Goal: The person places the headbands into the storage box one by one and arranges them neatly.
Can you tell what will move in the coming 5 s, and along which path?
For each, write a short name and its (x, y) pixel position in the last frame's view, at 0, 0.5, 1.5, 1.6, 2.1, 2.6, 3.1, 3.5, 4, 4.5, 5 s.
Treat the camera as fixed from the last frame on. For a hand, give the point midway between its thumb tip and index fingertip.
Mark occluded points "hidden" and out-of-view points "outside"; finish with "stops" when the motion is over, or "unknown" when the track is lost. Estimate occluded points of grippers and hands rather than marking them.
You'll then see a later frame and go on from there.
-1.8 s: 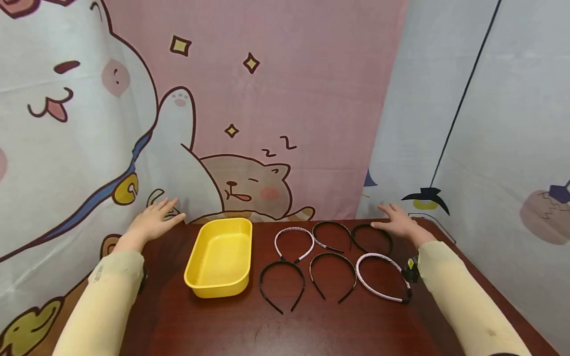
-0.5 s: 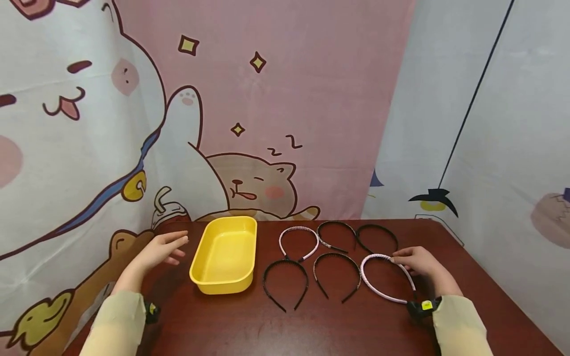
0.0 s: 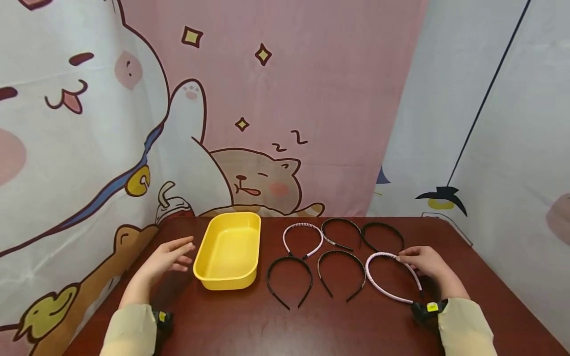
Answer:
pink headband with black tips: (376, 254) (376, 254) (376, 254) (375, 254) (374, 255) (373, 256) (373, 255) (378, 248) (378, 237) (372, 229) (363, 218)
left hand: (198, 243) (201, 247) (205, 253) stops
right hand: (407, 259) (408, 257) (406, 257) (406, 257) (404, 260) (404, 264) (406, 263) (410, 259) (411, 251) (402, 243) (393, 232)

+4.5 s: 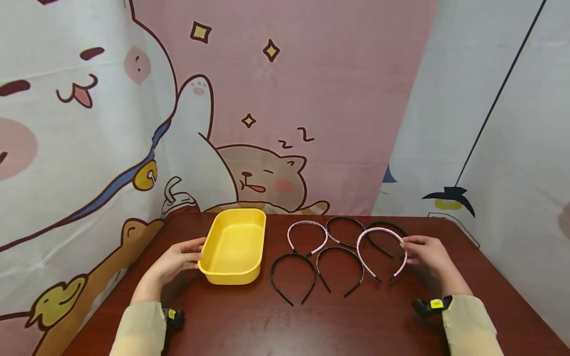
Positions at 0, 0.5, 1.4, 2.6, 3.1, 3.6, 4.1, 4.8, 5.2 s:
pink headband with black tips: (378, 228) (368, 217) (347, 213) (322, 205) (315, 200) (302, 196) (288, 195) (261, 193) (249, 192)
right hand: (408, 243) (398, 232) (375, 226) (349, 218) (341, 213) (329, 210) (315, 209) (287, 205) (275, 205)

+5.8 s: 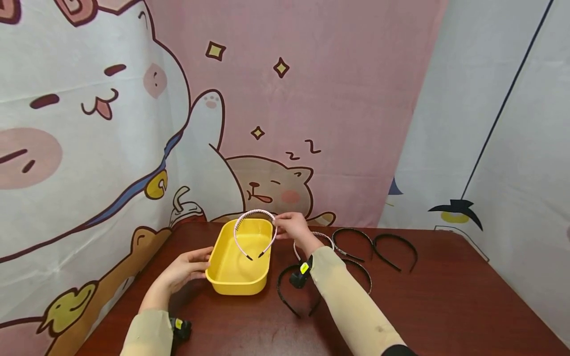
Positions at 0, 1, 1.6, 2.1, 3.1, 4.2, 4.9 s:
pink headband with black tips: (255, 211) (245, 217) (242, 225) (245, 241) stops
right hand: (279, 222) (268, 226) (265, 229) (266, 231) (276, 226) (354, 244) (373, 260)

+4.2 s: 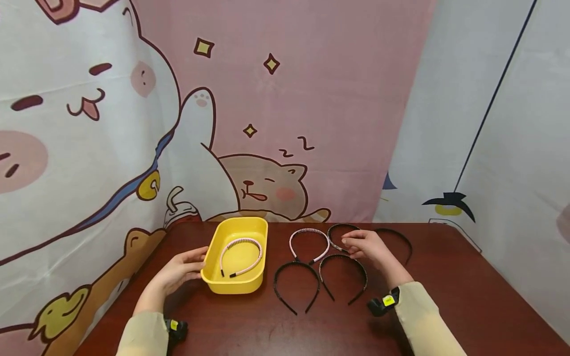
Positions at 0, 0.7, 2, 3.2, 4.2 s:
right hand: (349, 240) (368, 256) (368, 270) (366, 267) (361, 264)

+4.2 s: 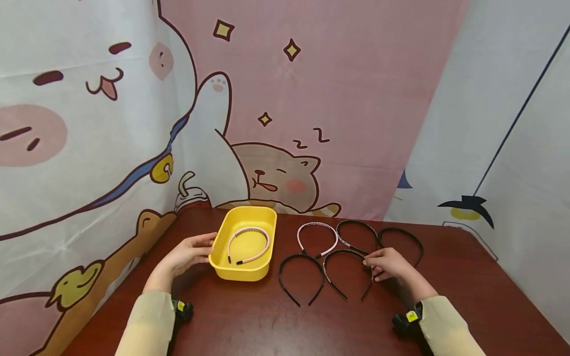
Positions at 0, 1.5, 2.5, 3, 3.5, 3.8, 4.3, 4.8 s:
thin black patterned headband: (345, 250) (346, 238) (338, 223) (335, 220) (331, 217) (329, 215) (317, 215) (306, 207)
right hand: (370, 263) (372, 250) (365, 235) (361, 232) (358, 229) (355, 226) (343, 226) (332, 220)

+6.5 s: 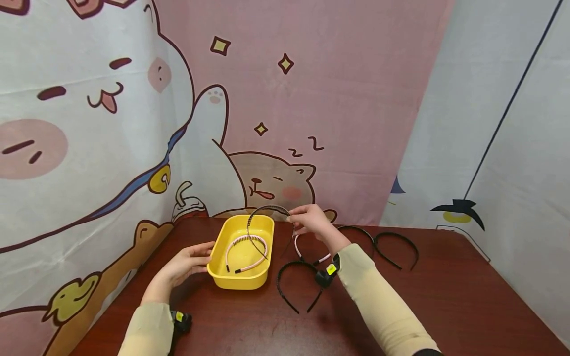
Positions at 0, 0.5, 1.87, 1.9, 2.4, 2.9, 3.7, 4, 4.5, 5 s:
thin black patterned headband: (269, 207) (257, 207) (246, 218) (246, 218) (245, 222) (247, 226) (249, 237) stops
right hand: (294, 217) (281, 218) (267, 230) (267, 230) (265, 233) (264, 236) (271, 232) (279, 229) (294, 240) (317, 254)

